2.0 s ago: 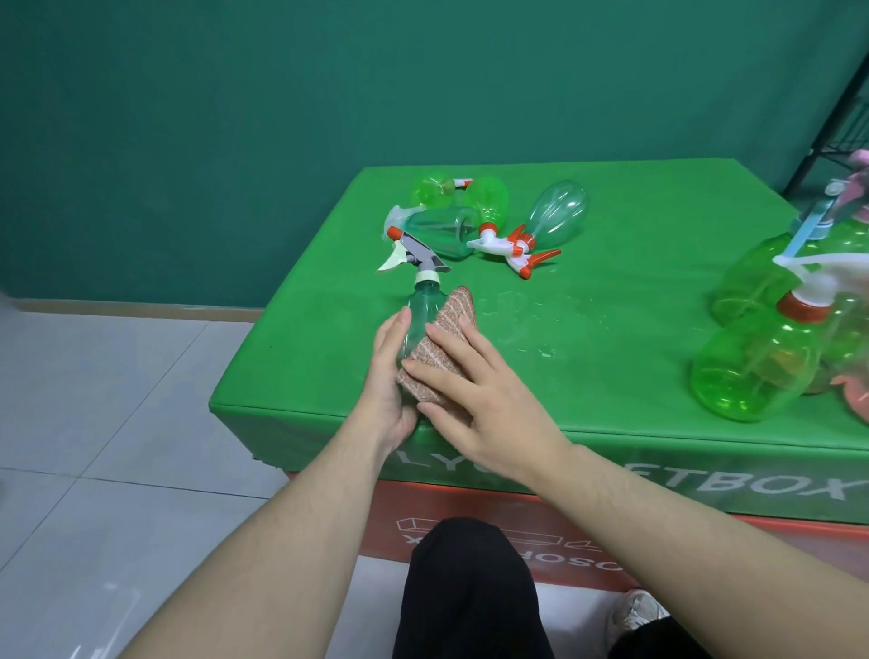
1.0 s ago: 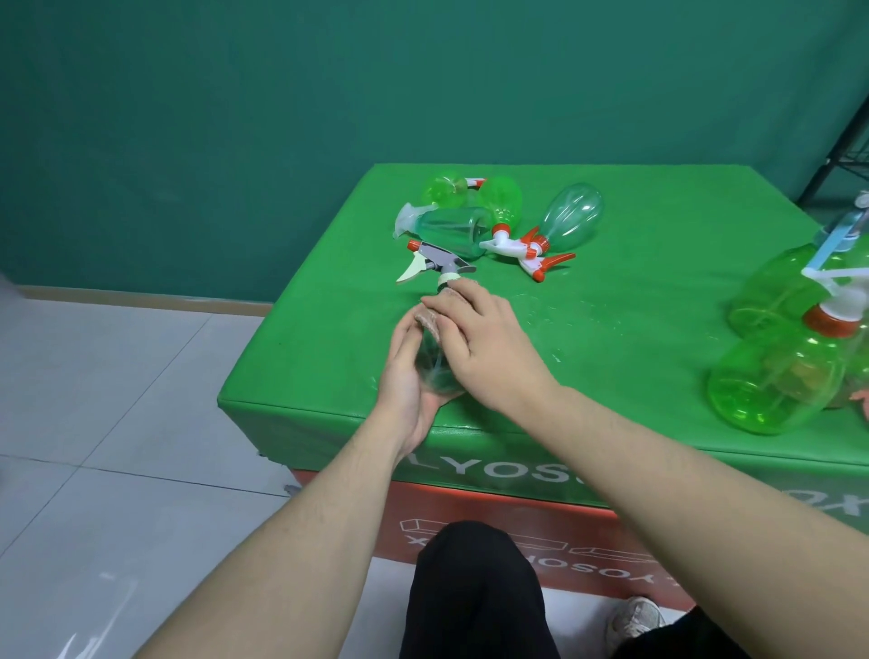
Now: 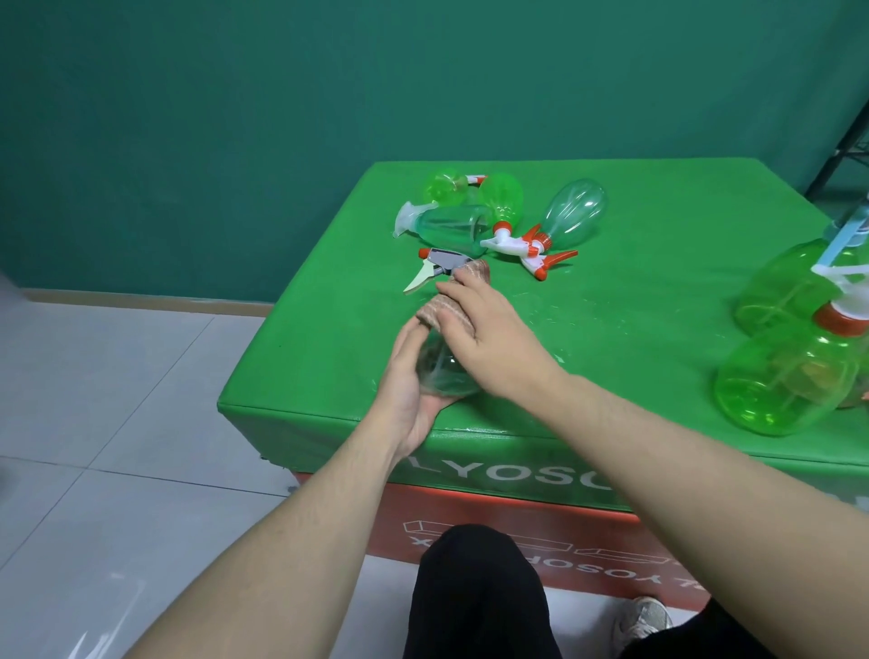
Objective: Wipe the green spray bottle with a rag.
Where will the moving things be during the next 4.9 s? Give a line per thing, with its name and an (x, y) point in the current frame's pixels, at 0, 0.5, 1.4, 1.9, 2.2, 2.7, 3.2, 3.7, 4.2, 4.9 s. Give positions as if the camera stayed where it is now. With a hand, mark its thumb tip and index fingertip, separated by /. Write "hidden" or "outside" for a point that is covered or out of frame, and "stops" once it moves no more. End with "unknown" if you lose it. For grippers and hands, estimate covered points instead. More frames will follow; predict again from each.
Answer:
brown striped rag: (448, 304) (440, 314) (439, 322) (435, 309) (436, 330) (447, 347) (440, 315) (446, 341) (453, 342) (453, 357)
left hand: (433, 320)/(445, 319) (421, 325)/(446, 319) (435, 328)/(453, 313) (416, 328)/(446, 320) (417, 309)/(443, 319) (430, 314)/(441, 321) (420, 332)/(444, 325) (423, 323)/(427, 314) (448, 329)/(441, 309) (433, 318)/(438, 307)
right hand: (440, 310)/(439, 282) (429, 340)/(423, 315) (426, 336)/(427, 302) (425, 319)/(424, 293) (428, 369)/(415, 339) (437, 384)/(426, 335) (422, 313)/(430, 272) (449, 388)/(428, 362) (447, 347)/(437, 305) (450, 369)/(442, 327)

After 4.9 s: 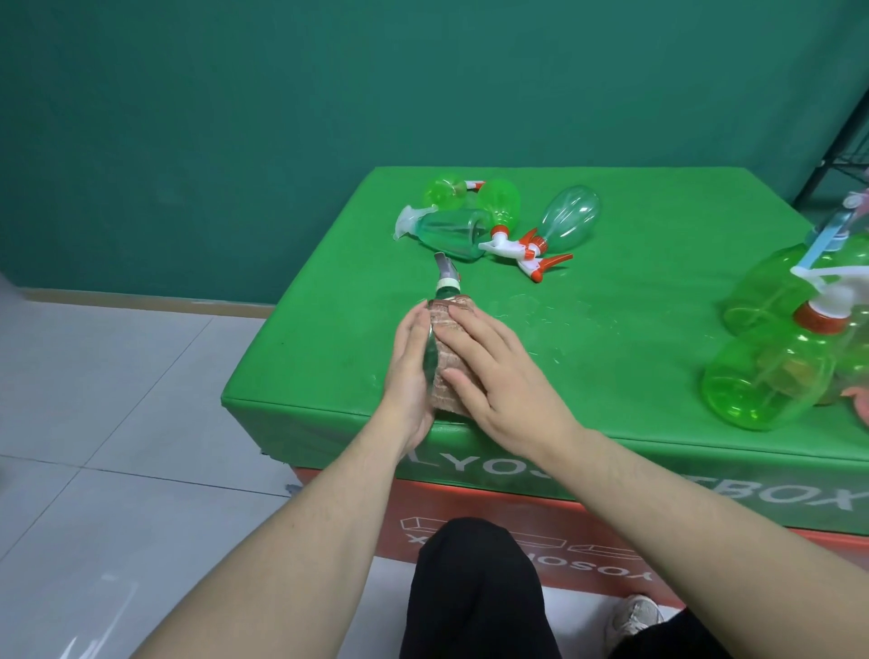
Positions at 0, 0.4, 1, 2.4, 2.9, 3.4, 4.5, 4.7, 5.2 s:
dark green spray bottle with grey trigger head: (443, 342) (473, 341) (506, 349) (493, 354) (490, 342) (527, 324) (641, 319) (650, 307) (706, 302)
brown striped rag: (452, 353) (496, 376) (522, 358) (518, 373) (508, 364) (563, 363) (739, 446) (728, 453) (669, 428)
left hand: (433, 316)/(437, 306) (508, 331)/(477, 301) (532, 344)/(513, 308) (523, 351)/(496, 316) (502, 335)/(482, 312) (555, 327)/(523, 300) (680, 357)/(613, 300) (687, 341)/(623, 284) (737, 342)/(689, 273)
right hand: (449, 365)/(442, 325) (493, 367)/(491, 317) (528, 349)/(517, 307) (520, 370)/(515, 321) (502, 358)/(507, 307) (570, 293)/(538, 292) (746, 350)/(702, 397) (694, 372)/(683, 394) (653, 379)/(656, 372)

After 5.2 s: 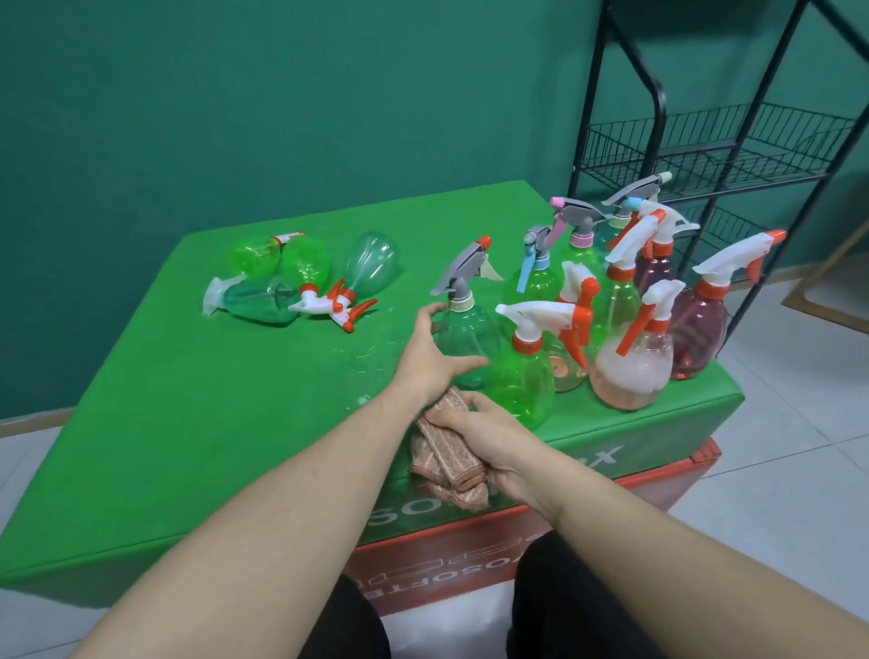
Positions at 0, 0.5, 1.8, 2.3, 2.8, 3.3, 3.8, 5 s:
brown striped rag: (448, 455) (432, 440) (364, 345) (363, 374) (316, 427) (297, 428) (334, 427) (357, 396)
bright green spray bottle with white and red trigger head: (306, 266) (306, 266) (303, 273) (291, 305) (223, 399) (207, 412) (266, 415) (317, 429)
left hand: (491, 361)/(449, 308) (439, 355)/(416, 320) (324, 317)/(329, 292) (320, 333)/(320, 304) (260, 371)/(251, 344) (270, 376)/(272, 341) (288, 443)/(283, 367) (332, 455)/(329, 382)
right hand: (424, 418)/(435, 405) (410, 401)/(417, 398) (343, 309)/(393, 309) (365, 338)/(372, 340) (338, 370)/(311, 392) (253, 373)/(273, 388) (317, 383)/(320, 385) (388, 359)/(345, 373)

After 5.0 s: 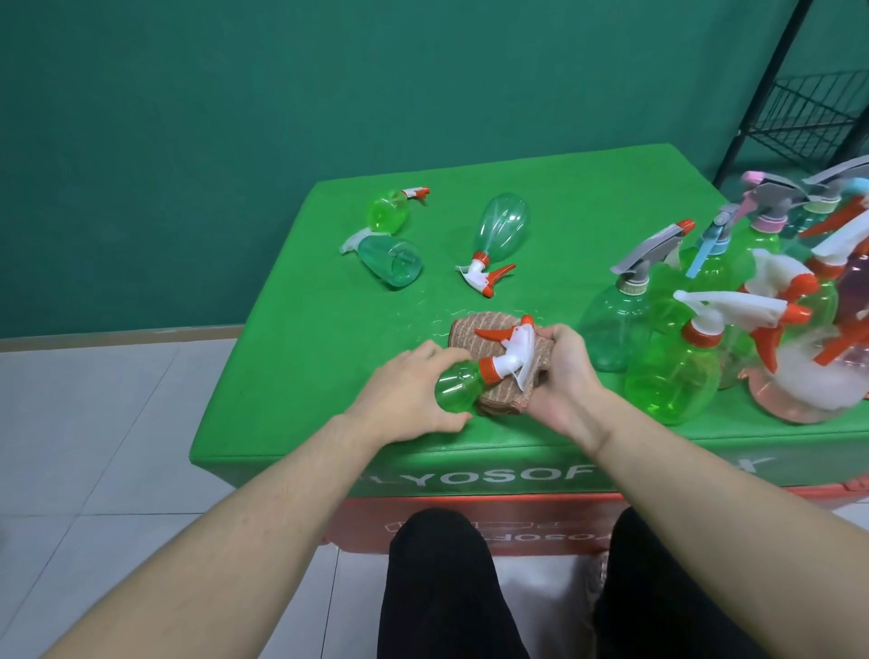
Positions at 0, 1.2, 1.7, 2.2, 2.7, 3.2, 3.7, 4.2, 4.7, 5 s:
brown striped rag: (500, 361) (520, 355) (543, 327) (500, 326) (543, 332) (489, 310) (482, 346) (483, 325) (466, 319) (468, 327)
bright green spray bottle with white and red trigger head: (455, 386) (455, 366) (447, 375) (444, 367) (431, 367) (430, 378) (438, 376) (437, 379) stops
left hand: (473, 413)/(472, 344) (473, 392)/(454, 325) (475, 394)/(452, 329) (469, 381)/(438, 325) (459, 387)/(433, 328) (453, 393)/(432, 334) (464, 389)/(444, 333) (461, 389)/(443, 333) (462, 390)/(442, 337) (464, 395)/(445, 340)
right hand: (536, 331)/(490, 338) (549, 326)/(511, 321) (546, 286)/(526, 300) (494, 316)/(495, 356) (565, 289)/(530, 301) (479, 311)/(463, 285) (495, 394)/(476, 356) (492, 349)/(475, 318) (469, 339)/(455, 321) (475, 343)/(472, 328)

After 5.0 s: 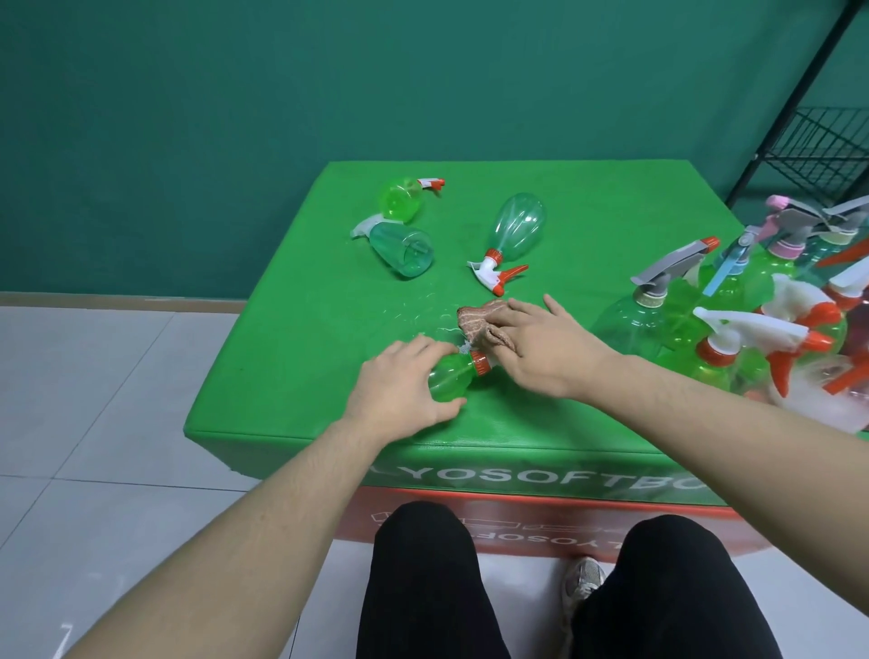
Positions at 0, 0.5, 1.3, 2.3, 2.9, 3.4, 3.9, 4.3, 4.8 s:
brown striped rag: (481, 323) (464, 328) (462, 335) (521, 319) (503, 343) (517, 350) (507, 328) (486, 328) (513, 346)
bright green spray bottle with white and red trigger head: (447, 378) (447, 378) (449, 378) (437, 370) (435, 351) (424, 358) (459, 340) (454, 344) (444, 343)
left hand: (471, 391)/(456, 335) (471, 392)/(455, 336) (473, 391)/(457, 335) (461, 387)/(445, 336) (460, 366)/(430, 318) (448, 379)/(411, 317) (478, 360)/(435, 310) (479, 371)/(444, 307) (473, 350)/(431, 299)
right hand: (488, 340)/(483, 325) (468, 340)/(470, 322) (457, 336)/(451, 323) (525, 284)/(504, 315) (514, 294)/(488, 329) (545, 318)/(514, 331) (521, 287)/(493, 293) (497, 281)/(468, 321) (525, 311)/(504, 336)

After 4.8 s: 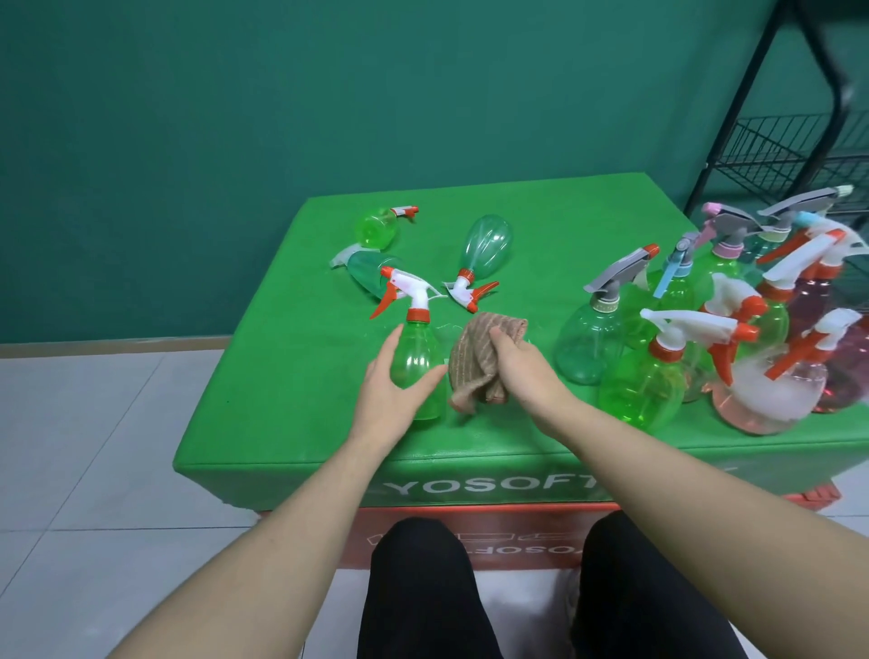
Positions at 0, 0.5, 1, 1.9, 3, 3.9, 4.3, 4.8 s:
brown striped rag: (482, 359) (469, 326) (429, 322) (418, 352) (419, 340) (413, 386) (415, 349) (409, 356)
bright green spray bottle with white and red trigger head: (418, 361) (423, 365) (422, 383) (411, 385) (412, 376) (412, 368) (411, 377) (407, 380)
left hand: (445, 366)/(403, 321) (416, 352)/(421, 351) (415, 360)/(444, 364) (392, 359)/(434, 362) (401, 359)/(431, 355) (388, 358)/(429, 364) (401, 360)/(425, 355) (400, 366)/(427, 359)
right hand: (489, 325)/(474, 350) (477, 297)/(459, 313) (419, 350)/(407, 323) (422, 392)/(399, 363) (399, 334)/(410, 310) (411, 407)/(398, 369) (402, 339)/(399, 314) (391, 361)/(391, 330)

